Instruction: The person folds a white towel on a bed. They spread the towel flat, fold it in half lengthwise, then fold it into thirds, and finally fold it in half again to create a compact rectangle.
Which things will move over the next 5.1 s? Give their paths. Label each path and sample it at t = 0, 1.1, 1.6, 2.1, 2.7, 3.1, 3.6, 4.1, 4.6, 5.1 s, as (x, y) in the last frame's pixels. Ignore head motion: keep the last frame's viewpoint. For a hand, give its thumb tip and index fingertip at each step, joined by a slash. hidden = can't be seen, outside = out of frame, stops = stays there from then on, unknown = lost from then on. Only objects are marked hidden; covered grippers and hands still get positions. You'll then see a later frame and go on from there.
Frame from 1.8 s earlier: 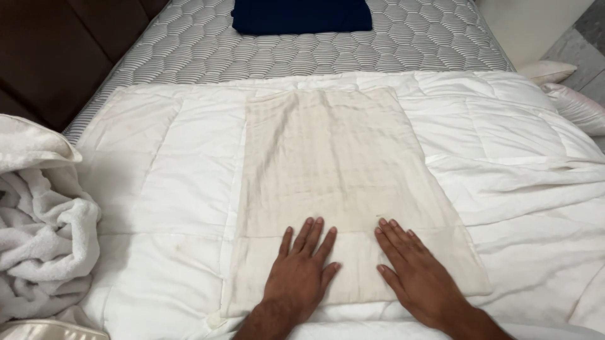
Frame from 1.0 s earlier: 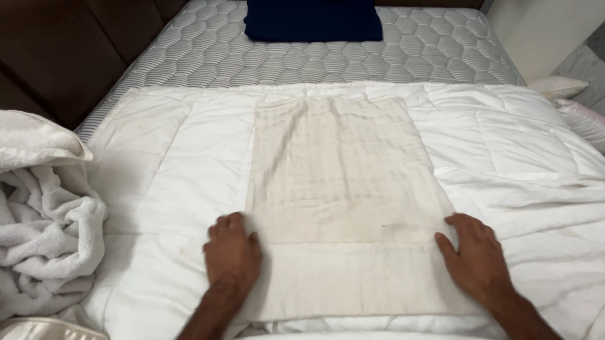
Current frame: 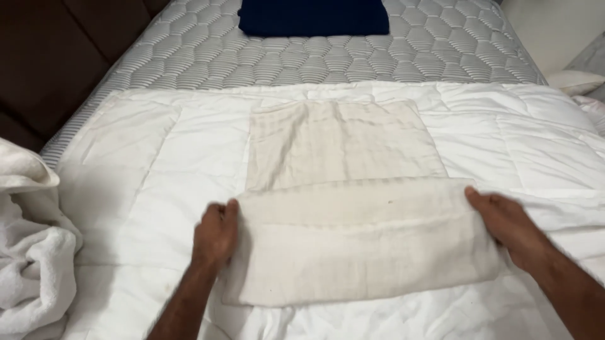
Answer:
cream-white towel: (352, 193) (355, 206) (355, 206) (355, 206) (349, 200) (348, 200) (348, 187) stops
left hand: (229, 201)/(224, 209) (257, 263)/(248, 256) (318, 278)/(308, 236) (296, 272)/(278, 230) (246, 189)/(239, 192) (265, 128)/(257, 148) (251, 105)/(240, 96) (315, 257)/(314, 222) (270, 258)/(259, 218) (282, 277)/(267, 247)
right hand: (471, 191)/(469, 208) (471, 251)/(489, 235) (400, 278)/(399, 236) (433, 268)/(439, 231) (452, 194)/(456, 194) (423, 133)/(430, 147) (428, 102)/(435, 95) (392, 250)/(386, 214) (433, 249)/(443, 216) (445, 253)/(445, 229)

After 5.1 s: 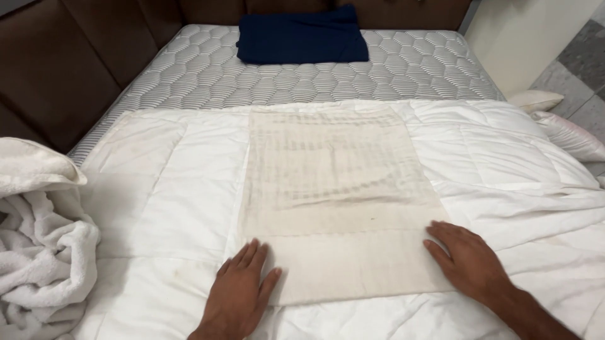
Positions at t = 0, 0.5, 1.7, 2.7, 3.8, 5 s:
cream-white towel: (342, 194) (342, 194) (342, 193) (337, 192) (342, 210) (338, 201)
left hand: (278, 274)/(263, 248) (284, 263)/(272, 231) (298, 278)/(280, 240) (238, 293)/(258, 262) (212, 337)/(220, 326) (229, 243)/(224, 253)
right hand: (427, 247)/(426, 226) (346, 210)/(351, 208) (368, 202)/(367, 203) (460, 287)/(441, 258) (554, 298)/(531, 283) (457, 236)/(462, 247)

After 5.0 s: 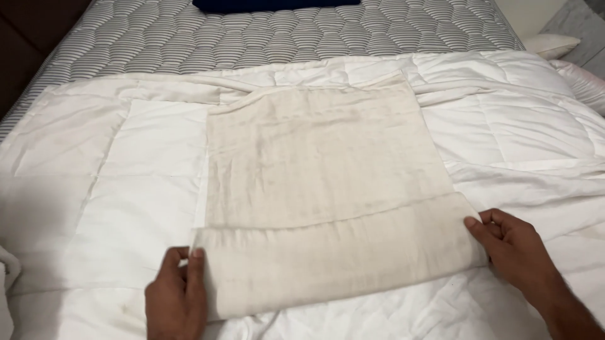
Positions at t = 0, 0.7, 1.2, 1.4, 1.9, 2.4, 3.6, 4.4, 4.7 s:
left hand: (199, 251)/(196, 260) (208, 253)/(202, 259) (265, 265)/(255, 230) (323, 274)/(312, 232) (268, 264)/(234, 230) (253, 250)/(223, 218) (263, 270)/(242, 232) (244, 260)/(244, 219) (272, 256)/(250, 217)
right hand: (468, 225)/(472, 236) (480, 244)/(488, 238) (438, 238)/(446, 212) (386, 255)/(388, 214) (403, 244)/(417, 206) (425, 226)/(447, 193) (400, 241)/(407, 206) (416, 237)/(414, 203) (397, 248)/(406, 205)

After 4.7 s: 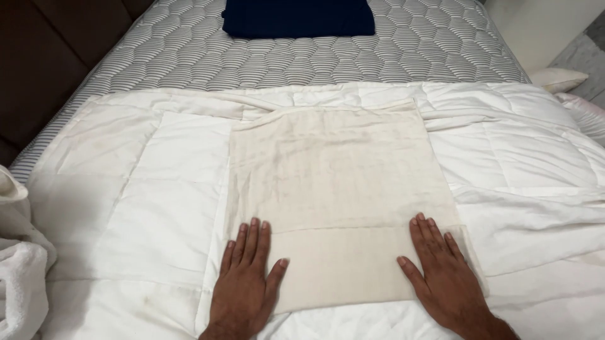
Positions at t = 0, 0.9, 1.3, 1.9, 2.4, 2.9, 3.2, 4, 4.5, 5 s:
cream-white towel: (338, 202) (338, 202) (338, 202) (338, 202) (338, 202) (336, 202) (334, 185) (344, 199) (347, 248) (346, 246)
left hand: (284, 258)/(265, 221) (252, 250)/(230, 221) (271, 258)/(257, 225) (264, 261)/(240, 228) (254, 299)/(234, 246) (213, 270)/(218, 245) (205, 226)/(215, 240) (168, 220)/(174, 223) (221, 265)/(218, 276) (219, 281)/(210, 289)
right hand: (403, 260)/(413, 219) (421, 253)/(437, 218) (427, 256)/(428, 222) (432, 253)/(438, 222) (442, 278)/(444, 233) (480, 268)/(467, 234) (494, 234)/(485, 222) (526, 204)/(539, 202) (485, 237)/(486, 243) (481, 254)/(479, 260)

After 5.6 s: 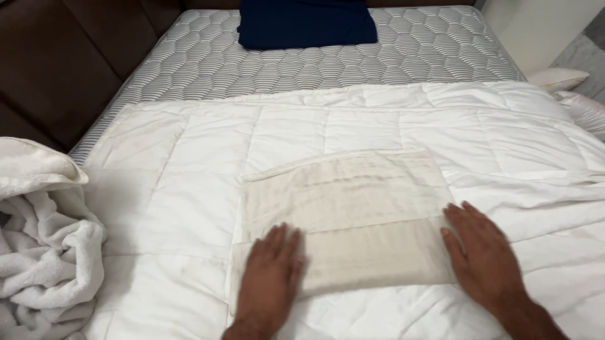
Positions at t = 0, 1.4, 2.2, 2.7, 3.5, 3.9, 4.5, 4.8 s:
left hand: (298, 258)/(292, 231) (243, 253)/(239, 245) (254, 246)/(240, 230) (295, 259)/(275, 224) (268, 252)/(236, 224) (299, 263)/(285, 226) (287, 312)/(255, 242) (266, 286)/(256, 244)
right hand: (445, 233)/(450, 213) (446, 231)/(449, 214) (458, 221)/(475, 213) (409, 245)/(421, 211) (429, 234)/(446, 206) (416, 247)/(424, 213) (430, 272)/(444, 219) (450, 276)/(437, 228)

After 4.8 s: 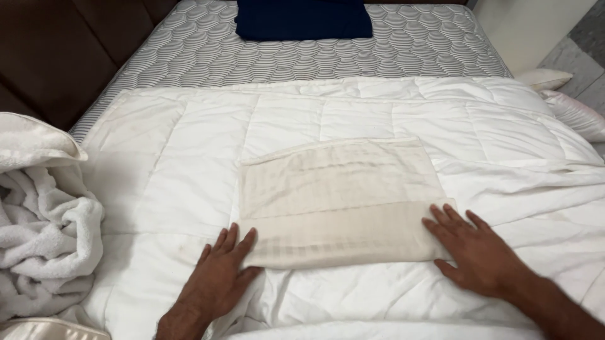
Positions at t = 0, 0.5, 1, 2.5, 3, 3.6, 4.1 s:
cream-white towel: (342, 204) (343, 205) (345, 189) (347, 220) (349, 234) (343, 229) (343, 229)
left hand: (261, 273)/(251, 233) (235, 264)/(246, 247) (230, 216)/(233, 217) (236, 219)/(232, 229) (242, 236)/(232, 246) (284, 240)/(271, 211) (288, 247)/(268, 211)
right hand: (438, 263)/(426, 218) (469, 250)/(458, 220) (476, 208)/(469, 197) (458, 220)/(463, 228) (451, 222)/(463, 230) (415, 228)/(423, 197) (408, 237)/(421, 206)

